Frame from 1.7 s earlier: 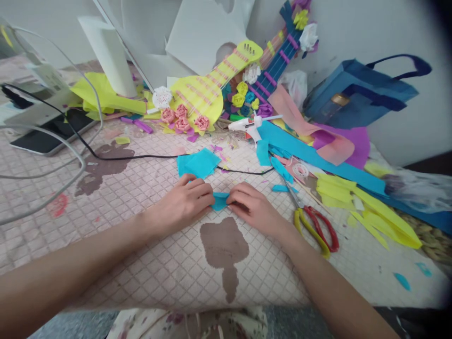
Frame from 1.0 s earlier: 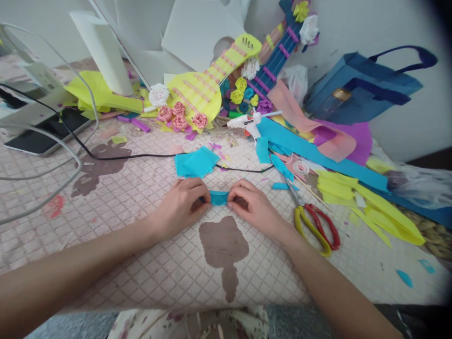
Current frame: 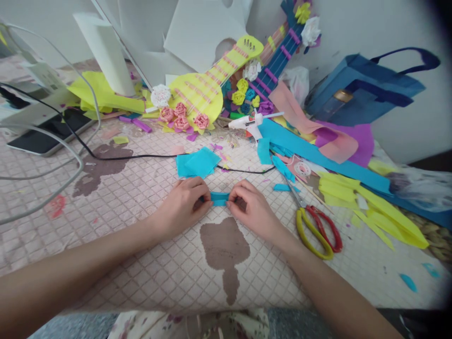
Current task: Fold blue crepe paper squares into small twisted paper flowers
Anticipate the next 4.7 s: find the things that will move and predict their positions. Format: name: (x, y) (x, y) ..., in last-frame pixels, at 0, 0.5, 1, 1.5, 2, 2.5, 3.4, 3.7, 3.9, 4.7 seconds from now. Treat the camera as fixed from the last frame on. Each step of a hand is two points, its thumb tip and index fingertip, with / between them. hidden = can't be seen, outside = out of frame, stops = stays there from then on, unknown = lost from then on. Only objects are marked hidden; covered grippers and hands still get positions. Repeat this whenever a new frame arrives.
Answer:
left hand: (209, 201)/(208, 204) (210, 200)/(207, 204) (208, 200)/(205, 205) (207, 199)/(208, 202) (207, 198)/(211, 201) (219, 199)/(213, 190) (209, 197)/(212, 200) (213, 198)/(210, 198) (212, 196)/(210, 197) (212, 195)/(209, 199)
right hand: (231, 203)/(232, 207) (231, 203)/(234, 208) (232, 203)/(233, 207) (231, 203)/(233, 207) (227, 202)/(227, 204) (232, 202)/(230, 202) (230, 205)/(224, 200) (229, 206)/(224, 198) (229, 204)/(223, 204) (229, 195)/(229, 200)

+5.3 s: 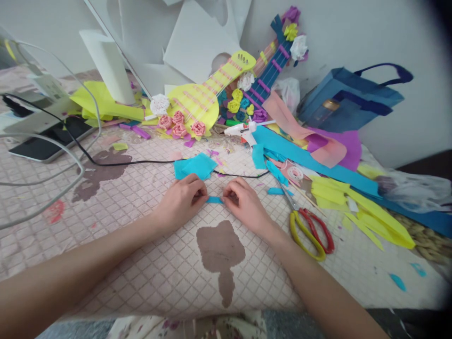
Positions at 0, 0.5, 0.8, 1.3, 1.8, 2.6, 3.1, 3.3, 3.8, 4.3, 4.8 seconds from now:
left hand: (204, 195)/(204, 199) (208, 197)/(209, 194) (215, 200)/(214, 197) (216, 200)/(213, 203) (209, 191)/(205, 194) (214, 196)/(210, 198) (209, 194)/(213, 191) (211, 193)/(208, 198) (212, 196)/(212, 201) (210, 193)/(209, 194) (206, 200)/(207, 195)
right hand: (225, 198)/(225, 199) (226, 197)/(225, 199) (224, 199)/(224, 202) (215, 205)/(216, 204) (223, 195)/(223, 199) (219, 197)/(221, 202) (222, 197)/(224, 202) (219, 198)/(220, 202) (222, 196)/(222, 201) (225, 193)/(225, 198) (225, 196)/(225, 200)

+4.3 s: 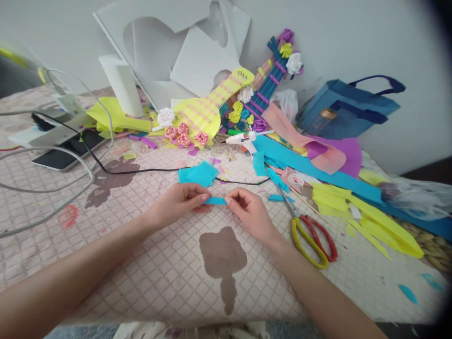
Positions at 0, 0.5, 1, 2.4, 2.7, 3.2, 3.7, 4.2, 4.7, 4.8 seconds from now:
folded blue crepe paper strip: (215, 201) (215, 202) (222, 204) (284, 195) (284, 195) (283, 198) (277, 198) stops
blue crepe paper square: (202, 173) (202, 173) (202, 173) (202, 173) (202, 173) (202, 173) (202, 173) (199, 177) (205, 186) (211, 198)
scissors with red and yellow handles: (304, 225) (304, 225) (304, 225) (314, 226) (318, 228) (299, 226) stops
left hand: (213, 199)/(211, 201) (209, 206)/(210, 202) (219, 202)/(217, 206) (274, 195)/(278, 193) (274, 195)/(279, 191) (271, 196)/(277, 184) (244, 206)/(244, 211) (189, 178)/(192, 178) (198, 197)/(204, 192) (204, 207)/(204, 211)
right hand: (226, 199)/(227, 204) (227, 202)/(227, 206) (229, 205)/(230, 208) (315, 232)/(320, 218) (319, 239)/(329, 221) (301, 233)/(305, 221) (274, 224)/(270, 219) (206, 193)/(202, 188) (223, 201)/(217, 204) (227, 214)/(221, 213)

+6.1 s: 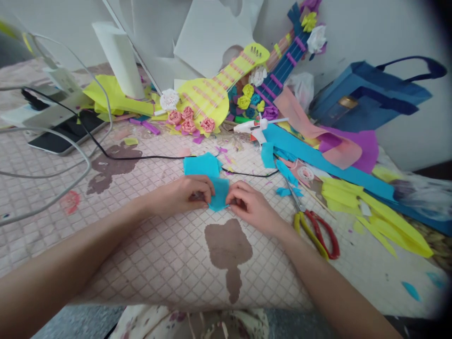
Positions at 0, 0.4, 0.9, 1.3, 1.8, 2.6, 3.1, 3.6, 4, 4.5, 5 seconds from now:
left hand: (208, 203)/(208, 208) (209, 205)/(210, 208) (212, 202)/(212, 207) (213, 202)/(213, 206) (212, 200)/(212, 205) (210, 199)/(211, 204) (210, 200)/(212, 203) (211, 200)/(211, 205) (213, 200)/(213, 205) (215, 208)/(213, 206) (215, 209)/(214, 204)
right hand: (233, 206)/(228, 207) (232, 206)/(227, 208) (223, 204)/(224, 205) (223, 204)/(225, 206) (223, 203)/(224, 206) (223, 204)/(224, 206) (223, 203)/(224, 205) (224, 203)/(223, 202) (222, 206)/(222, 205) (221, 214)/(222, 206) (216, 207)/(222, 205)

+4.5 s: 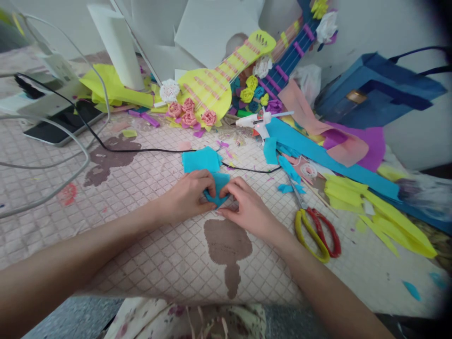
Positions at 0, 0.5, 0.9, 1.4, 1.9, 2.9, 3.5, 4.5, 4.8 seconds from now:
blue crepe paper square: (219, 189) (218, 188) (219, 187) (219, 189) (218, 191) (216, 189) (225, 170) (220, 201) (221, 206)
left hand: (215, 203)/(212, 200) (215, 204)/(214, 198) (213, 194)/(215, 194) (216, 200)/(215, 194) (211, 193)/(214, 192) (198, 186)/(209, 185) (216, 188)/(213, 177) (215, 192)/(208, 196) (219, 190)/(209, 197)
right hand: (221, 209)/(222, 201) (216, 202)/(222, 200) (216, 202)/(222, 199) (234, 194)/(232, 192) (229, 189)/(231, 187) (226, 183)/(228, 176) (236, 174)/(241, 176) (225, 195)/(225, 187) (223, 194)/(227, 195)

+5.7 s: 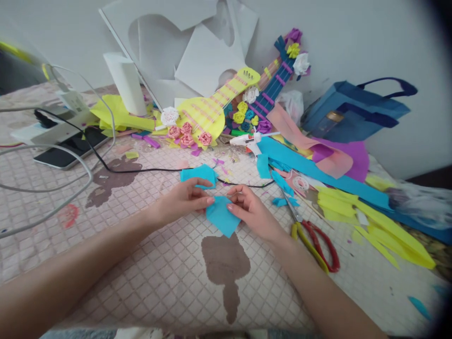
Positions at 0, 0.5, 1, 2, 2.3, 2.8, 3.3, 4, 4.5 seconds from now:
blue crepe paper square: (223, 215) (222, 207) (224, 202) (222, 207) stops
left hand: (214, 201)/(213, 189) (212, 193)/(209, 177) (211, 211)/(216, 212) (209, 214)/(212, 218) (212, 213)/(213, 218) (213, 213)/(213, 218) (213, 214)/(212, 219) (213, 222)/(216, 227) (210, 217)/(209, 223)
right hand: (227, 205)/(229, 196) (235, 211)/(228, 210) (234, 216)/(231, 204) (237, 221)/(234, 222) (235, 220)/(233, 219) (234, 218)/(232, 220) (236, 220)/(234, 224) (236, 224)/(226, 227) (235, 221)/(235, 223)

